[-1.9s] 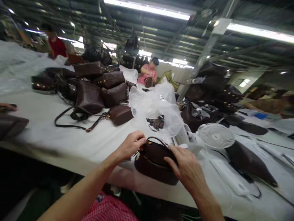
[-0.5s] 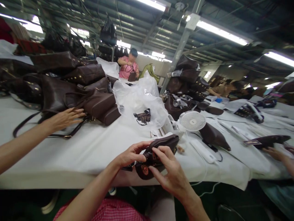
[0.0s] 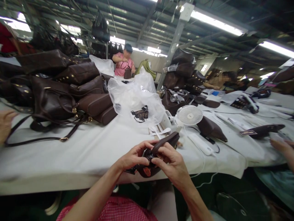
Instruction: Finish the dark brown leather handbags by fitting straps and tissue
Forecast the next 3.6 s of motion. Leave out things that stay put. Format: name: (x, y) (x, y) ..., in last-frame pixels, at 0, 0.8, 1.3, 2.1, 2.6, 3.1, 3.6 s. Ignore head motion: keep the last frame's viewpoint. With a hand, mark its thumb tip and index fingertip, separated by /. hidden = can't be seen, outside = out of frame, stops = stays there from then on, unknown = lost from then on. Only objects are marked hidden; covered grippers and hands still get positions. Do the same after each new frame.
small dark brown leather handbag: (156, 155) (159, 155) (162, 156) (162, 152) (161, 156) (161, 158) (165, 153)
left hand: (150, 165)/(153, 152) (152, 162)/(154, 152) (154, 164)/(160, 152) (157, 153)/(158, 150) (156, 158)/(158, 147) (155, 157)/(159, 151) (153, 160)/(151, 141)
right hand: (153, 155)/(152, 155) (156, 153)/(157, 157) (159, 150)/(160, 155) (157, 150)/(157, 152) (159, 159)/(152, 156) (159, 147)/(160, 148) (152, 152)/(154, 151)

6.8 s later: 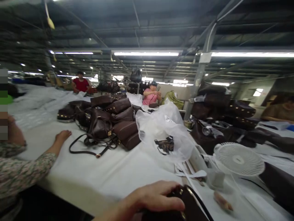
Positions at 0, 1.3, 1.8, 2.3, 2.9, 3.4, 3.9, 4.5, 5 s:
small dark brown leather handbag: (126, 130) (126, 130) (139, 141) (159, 157) (152, 169) stops
black hang tag with string: hidden hidden hidden hidden hidden (163, 143) (165, 145) (171, 149) (176, 199)
left hand: (184, 206)/(188, 193) (114, 138)/(114, 141) unknown

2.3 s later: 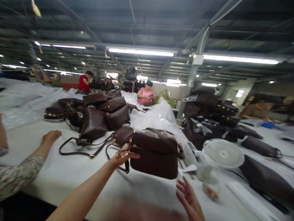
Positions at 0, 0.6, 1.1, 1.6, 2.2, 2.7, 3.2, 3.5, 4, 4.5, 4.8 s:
small dark brown leather handbag: (154, 155) (147, 167) (147, 166) (147, 166) (147, 166) (147, 166) (147, 166) (144, 171) (143, 168) (137, 160) (147, 171)
black hang tag with string: hidden hidden (157, 141) (159, 142) (167, 147) (170, 193) outside hidden hidden hidden hidden
left hand: (139, 156)/(140, 148) (121, 167)/(124, 164) unknown
right hand: (178, 191)/(183, 177) (174, 159)/(171, 159) (158, 141)/(153, 139) (161, 133)/(152, 130) (163, 145)/(161, 130) (175, 184)/(185, 168) (132, 187)/(132, 192) (133, 156)/(136, 161) (132, 147)/(132, 153) (131, 152)/(133, 157) (132, 148)/(135, 153)

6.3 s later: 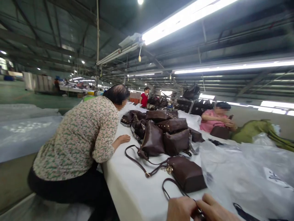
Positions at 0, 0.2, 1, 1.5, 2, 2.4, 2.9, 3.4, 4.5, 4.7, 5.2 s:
small dark brown leather handbag: (198, 216) outside outside outside outside outside outside outside outside outside outside
left hand: outside/(199, 220) outside/(198, 220) (197, 210)/(196, 208) (199, 214)/(197, 211) (200, 212)/(197, 209) (200, 218)/(199, 215) (202, 213)/(198, 211) (198, 215)/(200, 215) (199, 214)/(201, 212) (202, 214)/(204, 215) (207, 210)/(207, 211)

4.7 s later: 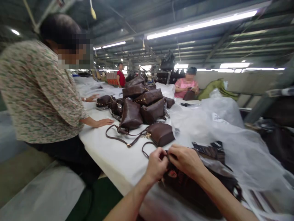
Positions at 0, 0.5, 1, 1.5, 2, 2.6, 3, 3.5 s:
small dark brown leather handbag: (195, 189) (196, 186) (191, 184) stops
black hang tag with string: (181, 179) (182, 178) (183, 175) (182, 175) (182, 174) (181, 173) (180, 172) (166, 164)
left hand: (167, 160)/(168, 160) (170, 156)/(170, 157) (166, 153)/(165, 154) (165, 153)/(164, 154) (167, 152)/(165, 155) (167, 153)/(166, 154) (168, 158)/(165, 157) (163, 155)/(160, 153)
right hand: (171, 154)/(171, 159) (172, 154)/(171, 158) (173, 152)/(170, 153) (168, 150)/(167, 155) (169, 150)/(169, 155) (170, 151)/(170, 155) (172, 150)/(168, 150) (187, 167)/(169, 169)

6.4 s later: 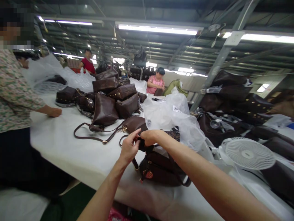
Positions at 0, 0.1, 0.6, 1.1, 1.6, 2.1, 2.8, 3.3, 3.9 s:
small dark brown leather handbag: (162, 167) (162, 167) (156, 161) (158, 161) (160, 159) (163, 163) (159, 163) (158, 181) (157, 173)
black hang tag with string: (142, 144) (141, 140) (129, 138) (131, 179) stops
left hand: (138, 142)/(141, 131) (138, 140)/(141, 132) (120, 138)/(124, 134) (101, 158)/(106, 151) (149, 154)/(154, 143) (152, 148)/(154, 145) (119, 97)/(122, 100) (185, 87)/(191, 82) (157, 119)/(150, 122)
right hand: (146, 145)/(142, 143) (144, 143)/(142, 140) (164, 152)/(158, 147) (162, 159)/(155, 137) (205, 149)/(195, 143) (231, 139)/(230, 129) (235, 148)/(234, 145) (185, 89)/(168, 87) (256, 111)/(238, 122)

